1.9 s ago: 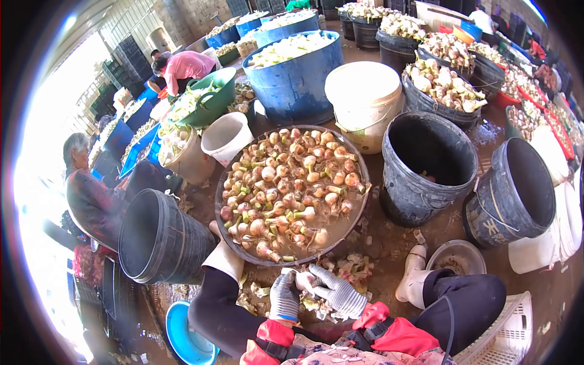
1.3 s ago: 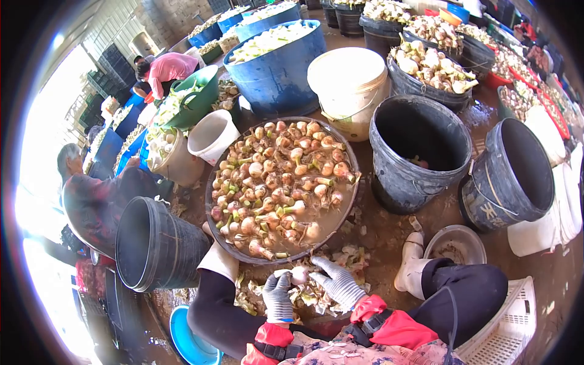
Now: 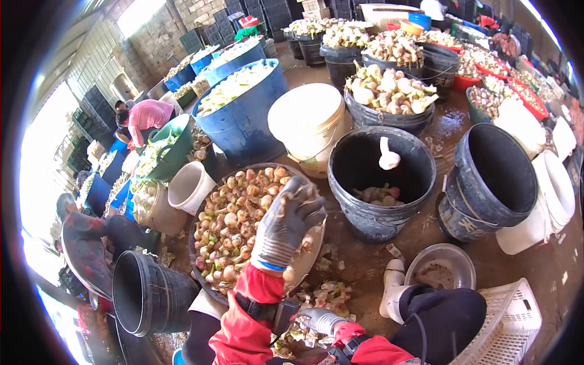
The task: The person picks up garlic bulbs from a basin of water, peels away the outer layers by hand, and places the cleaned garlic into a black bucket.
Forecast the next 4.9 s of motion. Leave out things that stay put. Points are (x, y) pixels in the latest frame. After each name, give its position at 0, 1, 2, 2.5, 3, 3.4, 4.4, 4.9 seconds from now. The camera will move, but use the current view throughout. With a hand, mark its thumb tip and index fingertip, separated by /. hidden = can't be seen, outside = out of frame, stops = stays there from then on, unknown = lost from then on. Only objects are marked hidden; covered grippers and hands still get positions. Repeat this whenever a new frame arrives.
garlic bulb: hidden (286, 309) (283, 319) (283, 317) (275, 314) (276, 320) (291, 330) (283, 92)
left hand: (281, 196)/(301, 181) (281, 313)/(278, 301) (277, 322)/(282, 309) (265, 319)/(292, 315) (277, 317)/(268, 306) (246, 312)/(270, 308) (283, 317)/(289, 318) (280, 173)/(283, 167)
right hand: (303, 322)/(299, 315) (296, 300)/(293, 293) (292, 310)/(288, 306) (293, 306)/(290, 299) (286, 316)/(282, 304) (296, 306)/(293, 293) (308, 319)/(309, 312) (306, 311)/(306, 304)

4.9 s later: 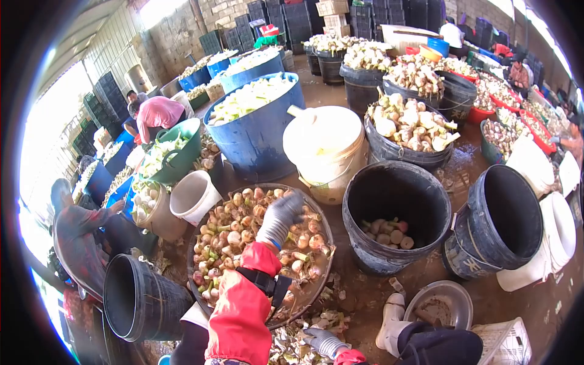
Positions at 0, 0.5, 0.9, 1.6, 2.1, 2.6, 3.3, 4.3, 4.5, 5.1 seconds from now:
garlic bulb: hidden (292, 270) (291, 333) (293, 349) (291, 345) (286, 341) (270, 355) (254, 342) (265, 344) (281, 343)
left hand: (295, 205)/(298, 197) (293, 274)/(296, 265) (299, 341)/(289, 323) (302, 358)/(285, 336) (284, 348)/(287, 338) (270, 337)/(274, 332) (254, 347)/(269, 341) (241, 344)/(252, 337) (246, 342)/(258, 335) (269, 348)/(268, 341)
right hand: (304, 339)/(305, 332) (310, 323)/(309, 319) (299, 328)/(291, 322) (300, 337)/(298, 329) (298, 335)/(296, 336) (297, 337)/(293, 333) (314, 335)/(315, 325) (313, 337)/(306, 330) (290, 345)/(287, 333) (290, 339)/(289, 328)

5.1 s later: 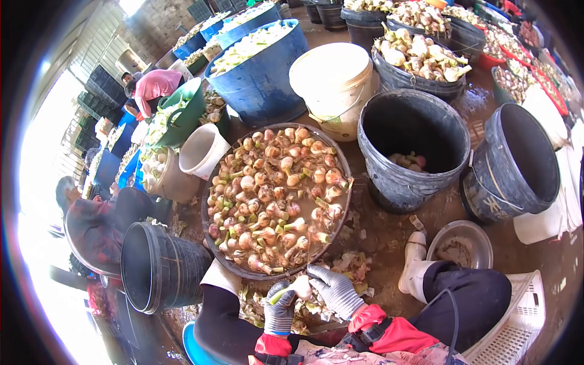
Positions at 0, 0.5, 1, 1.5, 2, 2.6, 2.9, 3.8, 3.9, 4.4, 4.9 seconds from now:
garlic bulb: (302, 287) (301, 285) (413, 118) hidden hidden hidden hidden hidden hidden hidden hidden
garlic bulb: hidden hidden hidden hidden (304, 287) (303, 283) (306, 283) (300, 290) (302, 294) (279, 294) (291, 288)
left hand: (290, 294)/(288, 286) (285, 282)/(291, 275) (340, 153)/(350, 146) (330, 227)/(323, 214) (312, 294)/(303, 276) (288, 286)/(295, 275) (313, 290)/(297, 273) (283, 286)/(290, 283) (287, 290)/(293, 284) (257, 289)/(273, 286) (265, 286)/(285, 282)
right hand: (312, 281)/(310, 268) (327, 277)/(325, 272) (327, 280)/(322, 275) (330, 273)/(327, 269) (316, 277)/(314, 265) (317, 282)/(313, 270) (316, 279)/(312, 276) (330, 275)/(326, 267) (337, 269)/(334, 262) (358, 257)/(355, 247) (330, 271)/(327, 267)

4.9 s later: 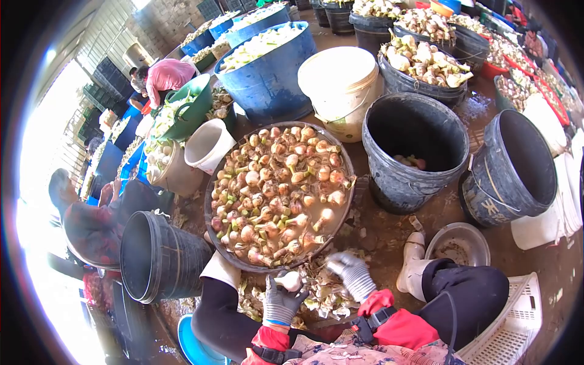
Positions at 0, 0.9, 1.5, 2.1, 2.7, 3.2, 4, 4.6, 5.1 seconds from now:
garlic bulb: (291, 281) (422, 146) hidden hidden hidden hidden hidden hidden hidden
garlic bulb: hidden hidden (315, 266) (314, 283) (302, 277) (299, 276) (316, 245) hidden hidden
garlic bulb: hidden hidden hidden (308, 237) (308, 237) (308, 237) hidden hidden (311, 265)
left hand: (267, 276)/(286, 274) (326, 212)/(321, 209) (309, 266)/(309, 253) (320, 288)/(298, 264) (283, 269)/(307, 267) (279, 271)/(296, 266) (307, 240)/(313, 236) (314, 242)/(318, 229) (321, 274)/(310, 254)
right hand: (332, 263)/(328, 260) (325, 271)/(331, 260) (329, 257)/(326, 250) (324, 275)/(319, 263) (319, 272)/(315, 266) (322, 271)/(317, 268) (325, 286)/(322, 279) (325, 268)/(325, 262) (323, 261)/(323, 250)

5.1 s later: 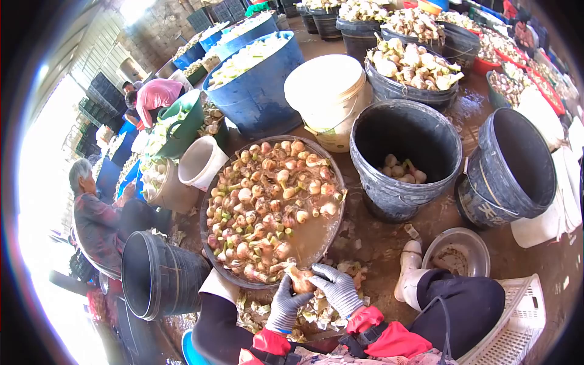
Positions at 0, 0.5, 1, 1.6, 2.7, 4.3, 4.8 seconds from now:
garlic bulb: (303, 282) (308, 292) (298, 290) (292, 293) (291, 301) (298, 298) (302, 283)
left hand: (312, 292)/(301, 272) (314, 302)/(299, 280) (276, 291)/(286, 277) (268, 277)/(283, 277) (284, 294)/(281, 290) (287, 303)/(294, 287) (282, 279)/(301, 275)
right hand: (314, 279)/(314, 267) (311, 290)/(312, 274) (314, 290)/(308, 278) (305, 307)/(305, 298) (300, 298)/(299, 283) (307, 291)/(308, 278) (329, 281)/(328, 281)

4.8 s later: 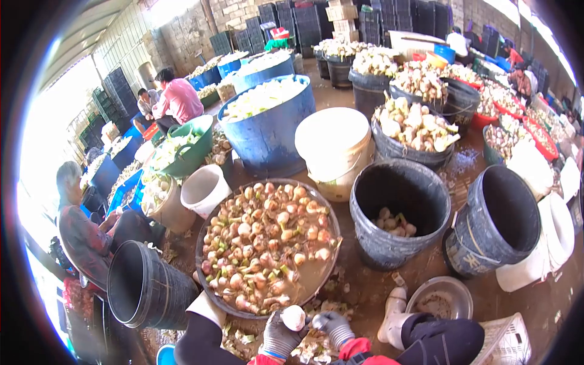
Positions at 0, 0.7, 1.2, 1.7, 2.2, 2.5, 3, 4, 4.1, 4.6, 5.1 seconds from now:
garlic bulb: (322, 254) (322, 254) (322, 265) (284, 318) (287, 326) (266, 326) (263, 338) (276, 341) (279, 340) stops
left hand: (275, 311)/(293, 310) (329, 229)/(334, 218) (316, 257)/(317, 252) (291, 328)/(276, 307) (287, 331)/(278, 312) (251, 324)/(264, 317) (244, 334)/(258, 332) (275, 339)/(274, 330) (287, 341)/(275, 327) (261, 329)/(272, 329) (274, 333)/(275, 328)
right hand: (318, 318)/(317, 318) (316, 315)/(311, 313) (331, 292)/(332, 285) (287, 312)/(289, 304) (293, 317)/(291, 307) (277, 326)/(274, 316) (276, 340)/(275, 330) (289, 340)/(287, 330) (287, 341)/(284, 330) (294, 332)/(289, 325) (286, 336)/(286, 326)

